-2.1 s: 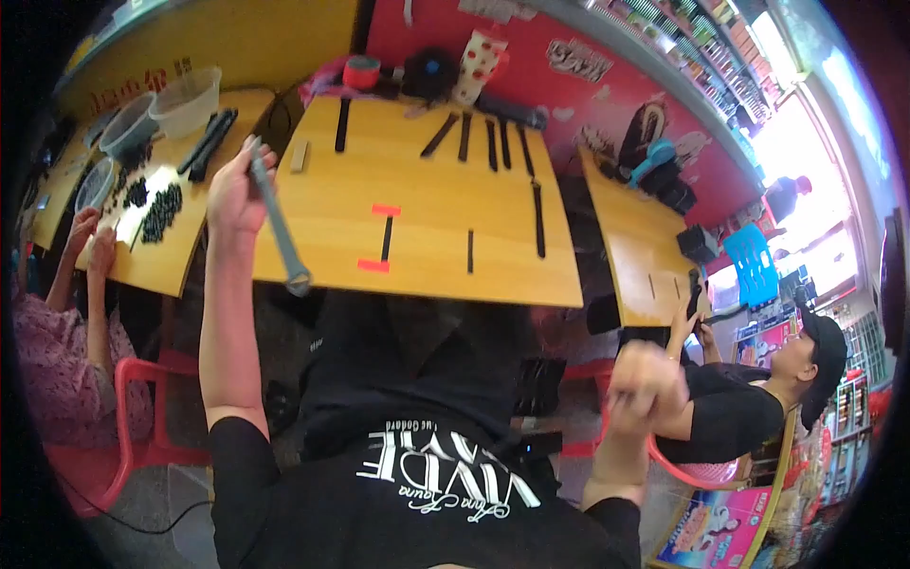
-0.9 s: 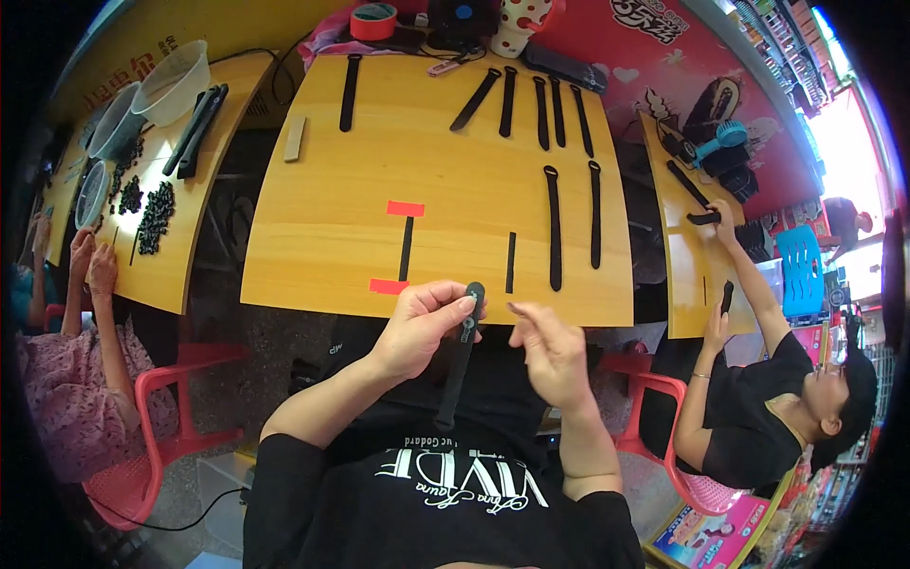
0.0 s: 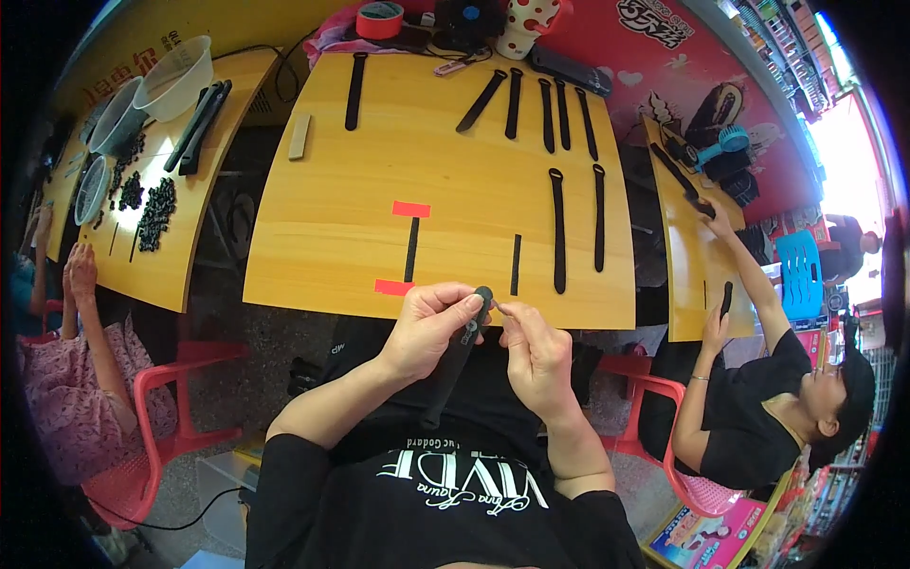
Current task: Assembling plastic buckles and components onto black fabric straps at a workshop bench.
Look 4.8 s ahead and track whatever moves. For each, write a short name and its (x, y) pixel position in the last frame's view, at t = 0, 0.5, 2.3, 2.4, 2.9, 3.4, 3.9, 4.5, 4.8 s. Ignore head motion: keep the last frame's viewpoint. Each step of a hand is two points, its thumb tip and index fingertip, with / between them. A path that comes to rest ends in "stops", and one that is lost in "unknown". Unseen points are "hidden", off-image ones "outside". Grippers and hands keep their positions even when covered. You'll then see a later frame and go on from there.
black fabric strap with white logo: (455, 361) hidden (474, 333) (474, 333) (471, 334) (478, 333) (478, 328) (479, 322) (480, 319)
thin metal pick tool: (499, 307) (498, 306) (491, 335) (491, 335) (490, 335) (489, 334) (478, 342) (473, 311) (486, 318)
right hand: (510, 319)/(504, 302) (511, 318)/(505, 303) (500, 340)/(496, 325) (499, 341)/(497, 326) (486, 341)/(490, 329) (498, 339)/(500, 329) (492, 345)/(490, 339) (482, 336)/(474, 318) (571, 384)/(568, 389)

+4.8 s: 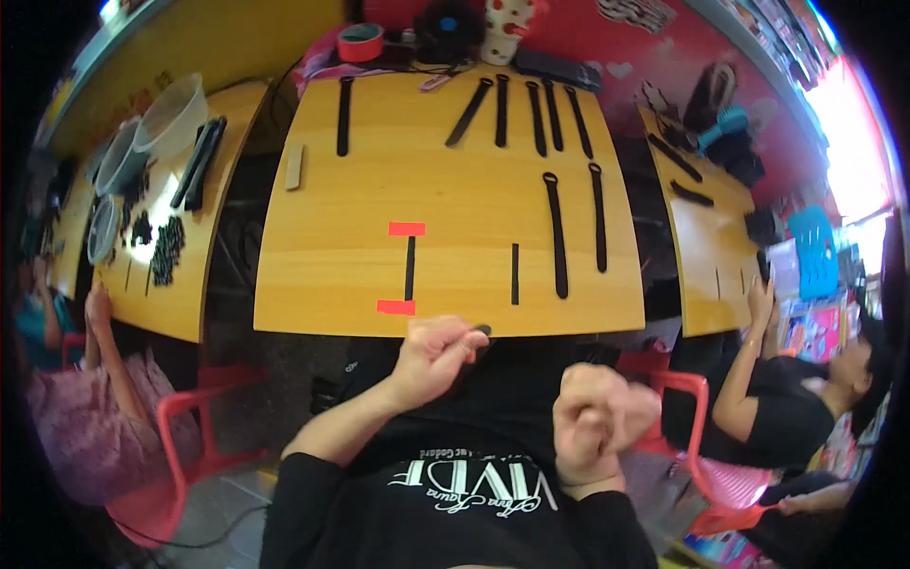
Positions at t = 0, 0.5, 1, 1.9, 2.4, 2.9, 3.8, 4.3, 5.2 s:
black fabric strap with white logo: (482, 331) (487, 340) (488, 339) (488, 337) (491, 349) (492, 350) (494, 350) (493, 358) (454, 386)
thin metal pick tool: (488, 330) (510, 340) (509, 341) (507, 342) (501, 344) (491, 360) (508, 347) (500, 357) (495, 339)
left hand: (480, 335)/(476, 345) (489, 339)/(493, 345) (487, 340)/(493, 344) (487, 338)/(493, 346) (488, 352)/(479, 358) (497, 376)/(496, 370) (491, 358)/(493, 354) (491, 365)/(494, 361) (472, 327)/(491, 337)
right hand: (571, 395)/(568, 400) (515, 345)/(520, 339) (514, 346)/(517, 340) (513, 344)/(516, 338) (520, 358)/(513, 343) (503, 366)/(503, 362) (517, 351)/(521, 346) (521, 363)/(514, 353) (503, 349)/(502, 346)

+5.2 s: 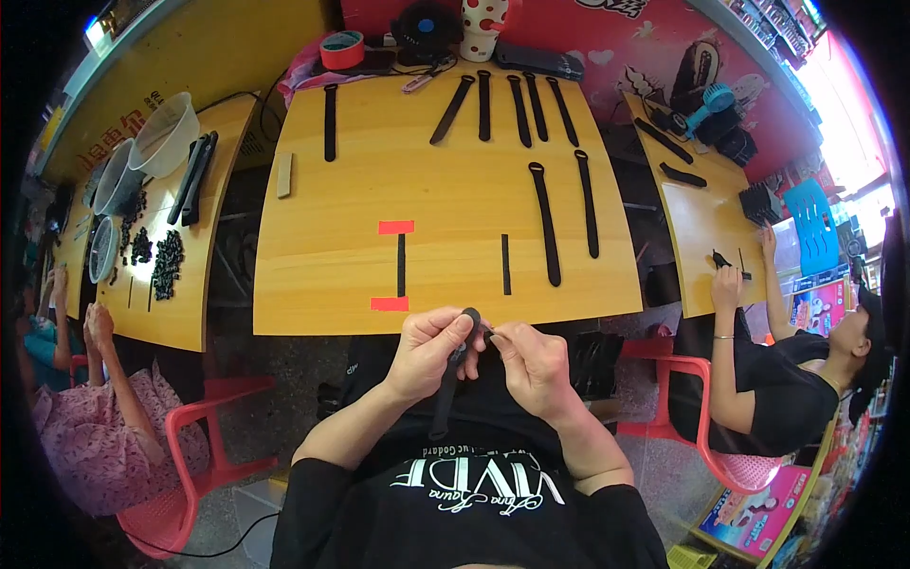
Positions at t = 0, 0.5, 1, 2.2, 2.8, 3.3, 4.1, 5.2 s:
black fabric strap with white logo: (451, 377) (448, 372) (452, 371) (474, 330) (477, 331) (480, 332) (483, 327) (453, 390)
left hand: (465, 318)/(485, 327) (467, 318)/(484, 329) (468, 318)/(486, 326) (476, 334)/(470, 343) (467, 347)/(452, 349) (476, 342)/(472, 343) (479, 334)/(484, 326) (454, 378)/(453, 386)
right hand: (497, 338)/(496, 335) (497, 334)/(498, 334) (495, 335)/(499, 336) (495, 334)/(492, 320) (501, 343)/(475, 318) (495, 338)/(487, 318) (489, 334)/(497, 338) (479, 395)/(489, 388)

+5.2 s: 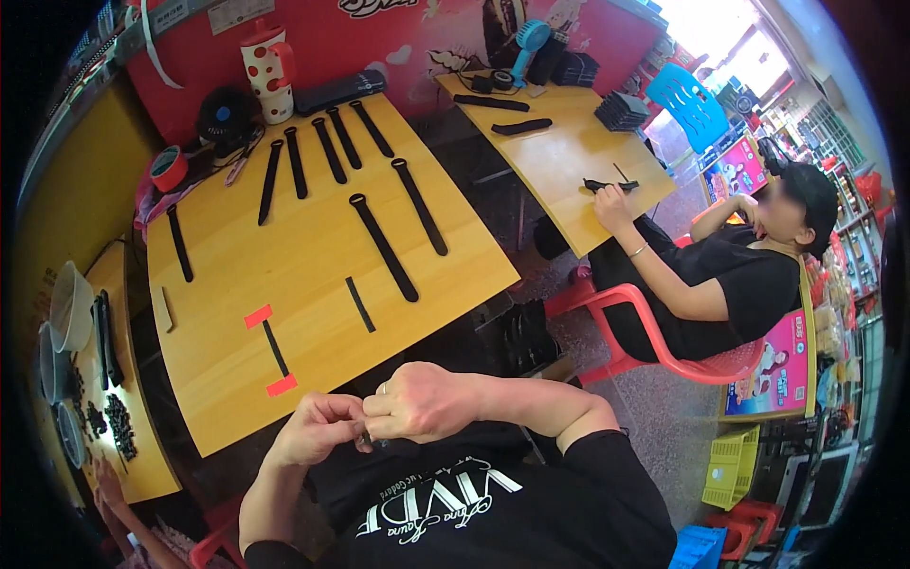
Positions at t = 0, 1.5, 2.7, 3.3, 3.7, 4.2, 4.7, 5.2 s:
black fabric strap with white logo: (365, 438) (363, 402) (353, 503) (414, 493) (409, 437) (239, 444) (228, 444) (238, 429)
black fabric strap with white logo: hidden hidden (165, 456) (173, 428) (179, 409) (189, 384) (189, 392) (195, 371)
left hand: (363, 427)/(366, 434) (351, 411)/(370, 417) (121, 442)/(133, 438) (397, 477)/(390, 441) (403, 465)/(396, 466) (191, 398)/(201, 402) (193, 408)/(204, 411) (195, 385)/(206, 388)
right hand: (390, 433)/(392, 424) (378, 423)/(394, 410) (443, 517)/(452, 488) (436, 473)/(458, 459) (461, 374)/(455, 376) (464, 248)/(456, 221) (456, 249)/(458, 245) (463, 227)/(469, 227)

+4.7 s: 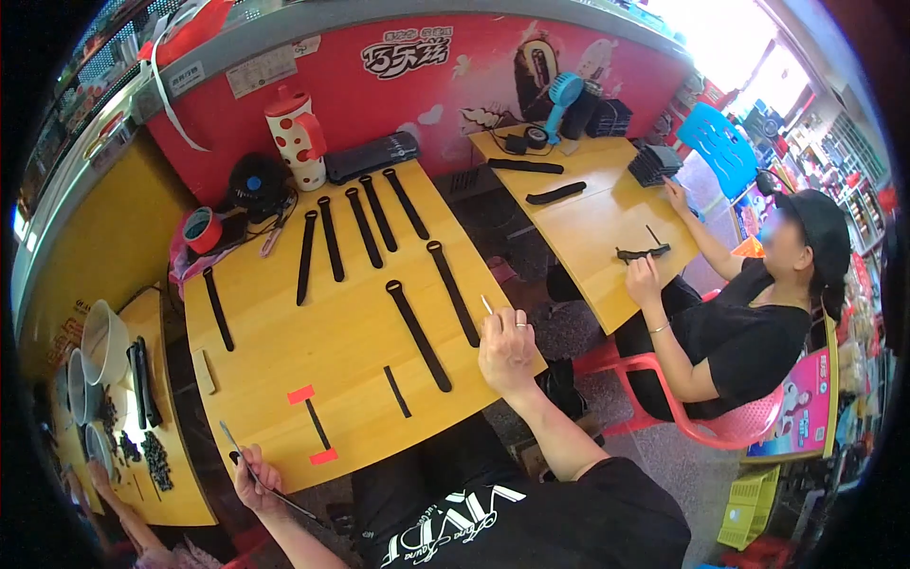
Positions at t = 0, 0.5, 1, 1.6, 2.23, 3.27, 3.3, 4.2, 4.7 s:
black fabric strap with white logo: (270, 489) (280, 477) (278, 475) (272, 479) (257, 492) (225, 447) (224, 445) (218, 437) (300, 481)
black fabric strap with white logo: (233, 442) (241, 425) (242, 423) (241, 430) (215, 433) hidden hidden hidden hidden
left hand: (237, 456)/(247, 460) (240, 439)/(250, 441) (243, 439)/(254, 443) (241, 445)/(253, 449) (217, 451)/(232, 458) (179, 409)/(190, 416) (178, 406)/(189, 414) (178, 394)/(187, 399) (319, 491)/(310, 490)
right hand: (491, 329)/(493, 325) (498, 307)/(504, 307) (498, 307)/(503, 305) (494, 322)/(497, 320) (486, 323)/(494, 316) (487, 323)/(493, 317) (487, 323)/(493, 317) (475, 321)/(481, 316) (384, 435)/(372, 415)

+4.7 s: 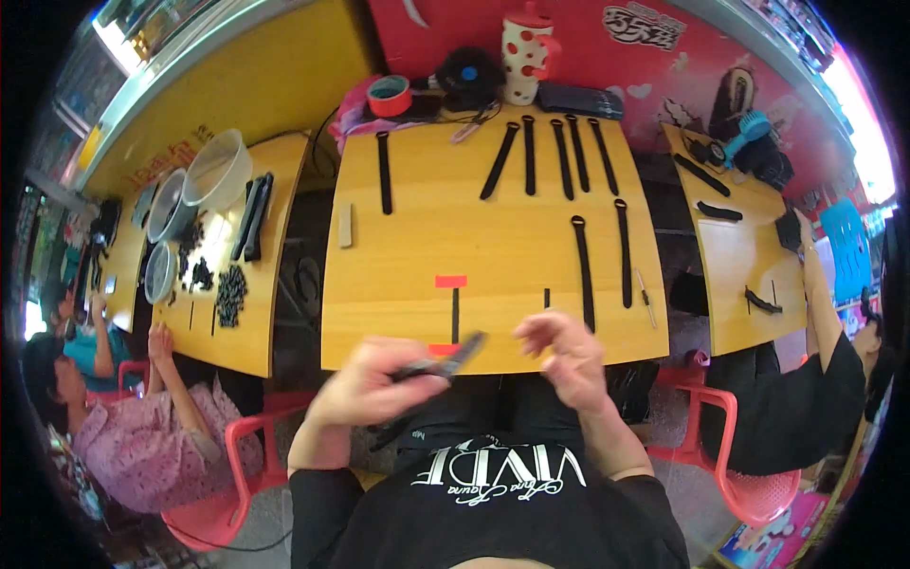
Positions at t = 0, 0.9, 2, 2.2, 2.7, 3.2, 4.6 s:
black fabric strap with white logo: (422, 371) (457, 409) (567, 397) (559, 393) (544, 400) (516, 356) (493, 306)
black fabric strap with white logo: hidden (359, 347) (359, 312) stops
left hand: (438, 388)/(428, 384) (341, 267)/(354, 275) (369, 240)/(363, 237) (373, 237)/(366, 236) (506, 422)/(511, 402) (452, 360)/(461, 362) (431, 311)/(424, 306)
right hand: (535, 353)/(530, 331) (540, 444)/(527, 434) (588, 393)/(587, 395) (574, 393)/(572, 392) (589, 379)/(584, 380) (579, 342)/(578, 345) (556, 301)/(561, 301)

